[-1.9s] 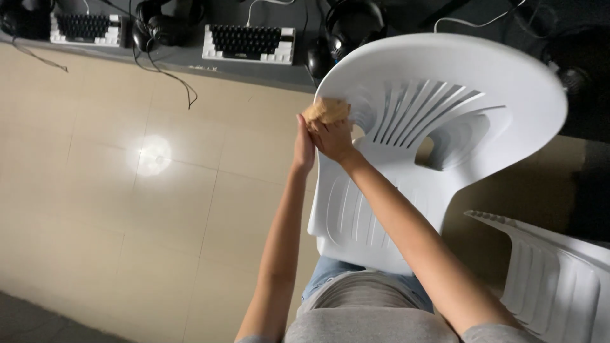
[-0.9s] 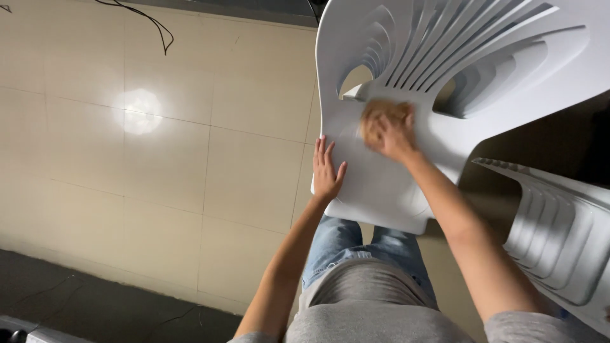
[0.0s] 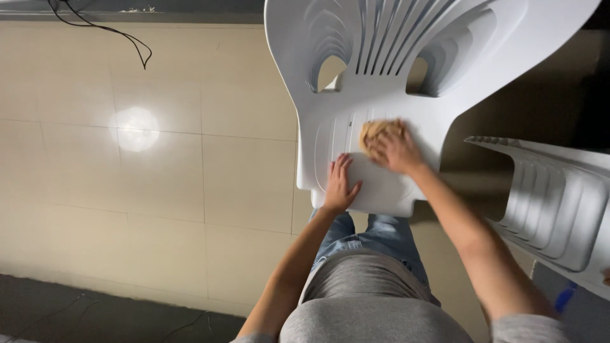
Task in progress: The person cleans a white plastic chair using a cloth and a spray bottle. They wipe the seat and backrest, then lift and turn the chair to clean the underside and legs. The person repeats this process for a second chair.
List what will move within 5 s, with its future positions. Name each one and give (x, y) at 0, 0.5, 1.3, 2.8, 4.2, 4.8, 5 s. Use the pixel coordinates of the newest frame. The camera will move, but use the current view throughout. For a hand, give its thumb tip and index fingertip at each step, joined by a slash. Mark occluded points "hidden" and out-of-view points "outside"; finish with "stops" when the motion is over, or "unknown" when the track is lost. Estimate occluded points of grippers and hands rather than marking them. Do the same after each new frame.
tan cleaning cloth: (381, 135) (373, 173) (433, 110) (414, 16) (391, 150) (387, 165) (387, 165)
left hand: (362, 184)/(352, 159) (360, 178)/(352, 158) (391, 159)/(389, 132) outside (373, 165)/(370, 146) (522, 195)/(516, 186) outside
right hand: (371, 158)/(367, 140) (362, 194)/(363, 177) (431, 128)/(430, 104) (376, 32)/(358, 6) (371, 172)/(368, 156) (512, 200)/(510, 189) (595, 241)/(598, 227)

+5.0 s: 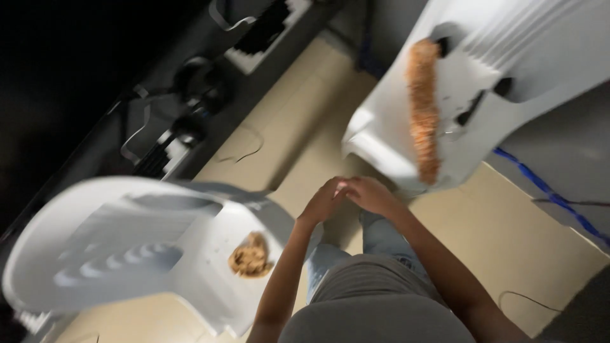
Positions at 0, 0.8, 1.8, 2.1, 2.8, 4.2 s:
tan cleaning cloth: (251, 257) (251, 257) (251, 257) (251, 257) (252, 261) (320, 171)
orange fluffy duster: (423, 110) (425, 115) (265, 220) (216, 275) (204, 263) (204, 263)
clear spray bottle with black nozzle: (462, 119) (454, 124) (273, 233) (221, 282) (217, 268) (355, 201)
left hand: (345, 188)/(345, 179) (423, 150)/(422, 126) (260, 254)/(252, 238) (213, 309)/(202, 297) (229, 269)/(226, 262) (297, 157)/(304, 153)
right hand: (347, 195)/(341, 186) (443, 128)/(470, 103) (272, 238)/(255, 224) (223, 287)/(200, 280) (213, 273)/(204, 252) (343, 193)/(332, 185)

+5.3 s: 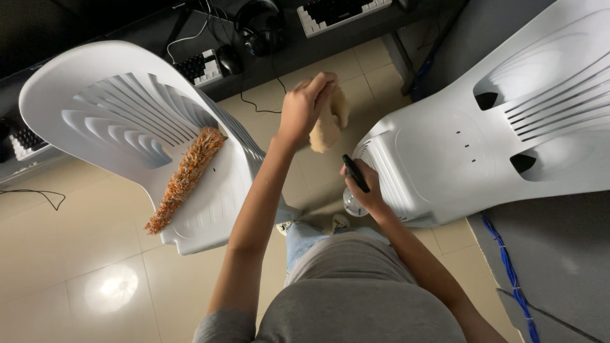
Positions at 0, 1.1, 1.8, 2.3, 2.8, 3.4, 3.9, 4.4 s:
tan cleaning cloth: (329, 119) (318, 105) (328, 129) (330, 132) (310, 103) (290, 106) (243, 139) (139, 182)
clear spray bottle with black nozzle: (356, 188) (354, 190) (377, 152) (375, 146) (356, 172) (355, 179) (313, 180) (239, 190)
left hand: (330, 86)/(331, 79) (296, 52)/(301, 49) (290, 79)/(291, 75) (333, 116)/(332, 115) (312, 80)/(309, 79) (288, 78)/(291, 82) (242, 118)/(242, 114) (142, 166)/(151, 168)
right hand: (348, 175)/(346, 174) (347, 179)/(341, 173) (374, 136)/(372, 122) (364, 134)/(359, 126) (350, 161)/(342, 154) (343, 167)/(339, 165) (291, 173)/(282, 165) (209, 195)/(198, 180)

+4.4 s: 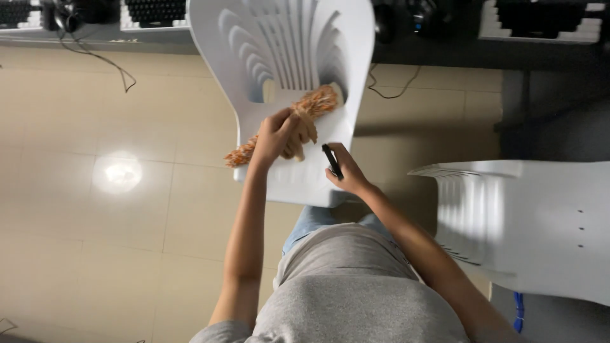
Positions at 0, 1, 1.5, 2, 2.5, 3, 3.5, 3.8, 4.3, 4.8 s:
tan cleaning cloth: (298, 135) (316, 133) (442, 169) (548, 237) outside (558, 214) (607, 214) (566, 179) (540, 259) (596, 246)
clear spray bottle with black nozzle: (333, 166) (301, 156) (287, 152) (287, 152) (287, 152) hidden hidden hidden hidden hidden
left hand: (295, 116)/(298, 119) (311, 111)/(316, 117) (442, 141)/(438, 140) (537, 198)/(522, 192) outside (528, 185)/(557, 168) (545, 172)/(547, 156) (553, 149)/(537, 145) (525, 213)/(559, 211) (535, 218)/(562, 212)
right hand: (327, 168)/(326, 149) (308, 159)/(327, 120) (446, 190)/(458, 185) (563, 266)/(570, 267) outside (567, 236)/(592, 256) outside (546, 159)/(550, 159) (538, 243)/(556, 248) (595, 231)/outside

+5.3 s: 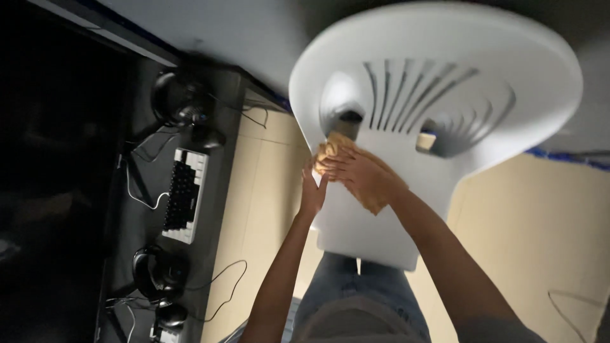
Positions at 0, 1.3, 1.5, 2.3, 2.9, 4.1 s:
tan cleaning cloth: (355, 171) (302, 86) (309, 54) (509, 51) (517, 52) (441, 173)
left hand: (327, 173)/(311, 157) (294, 108)/(266, 82) (311, 85)/(276, 53) (433, 72)/(423, 19) (479, 110)/(494, 52) (409, 197)/(415, 169)
right hand: (340, 181)/(327, 172) (285, 109)/(276, 90) (294, 87)/(281, 51) (473, 54)/(514, 18) (477, 73)/(494, 36) (414, 179)/(418, 157)

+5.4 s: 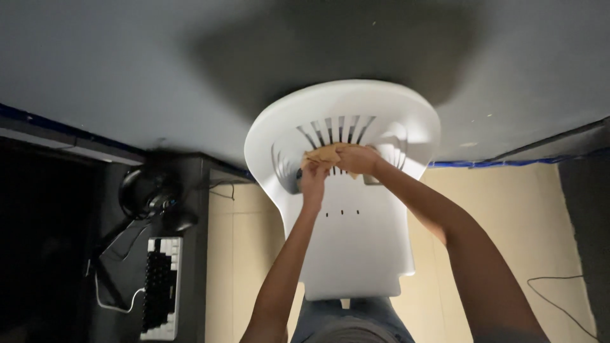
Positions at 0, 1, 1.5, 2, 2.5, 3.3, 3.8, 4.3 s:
tan cleaning cloth: (334, 156) (324, 105) (325, 246) (309, 261) (307, 259) (302, 278) (285, 318) (276, 335)
white plastic chair: (347, 241) (347, 241) (347, 241) (347, 250) (347, 249) (355, 280) (362, 338) outside
left hand: (323, 164)/(324, 163) (319, 176)/(310, 157) (323, 249)/(318, 236) (307, 254)/(297, 244) (307, 248)/(303, 243) (298, 264)/(292, 255) (281, 300)/(278, 286) (275, 312)/(274, 297)
right hand: (349, 165)/(344, 164) (331, 124)/(325, 111) (373, 228)/(373, 220) (389, 233)/(400, 231) (390, 233)/(402, 231) (428, 264)/(432, 263) (462, 335)/(465, 317) outside

